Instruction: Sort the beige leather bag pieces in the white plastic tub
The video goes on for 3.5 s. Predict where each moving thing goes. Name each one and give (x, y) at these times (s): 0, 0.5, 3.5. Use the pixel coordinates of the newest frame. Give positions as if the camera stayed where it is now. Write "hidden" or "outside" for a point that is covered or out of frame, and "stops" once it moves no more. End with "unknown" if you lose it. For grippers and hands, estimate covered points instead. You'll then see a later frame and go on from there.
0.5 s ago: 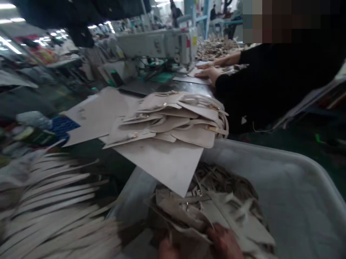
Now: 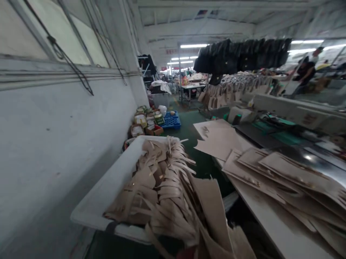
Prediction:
stack of beige leather bag panels: (206, 230) (115, 144) hidden

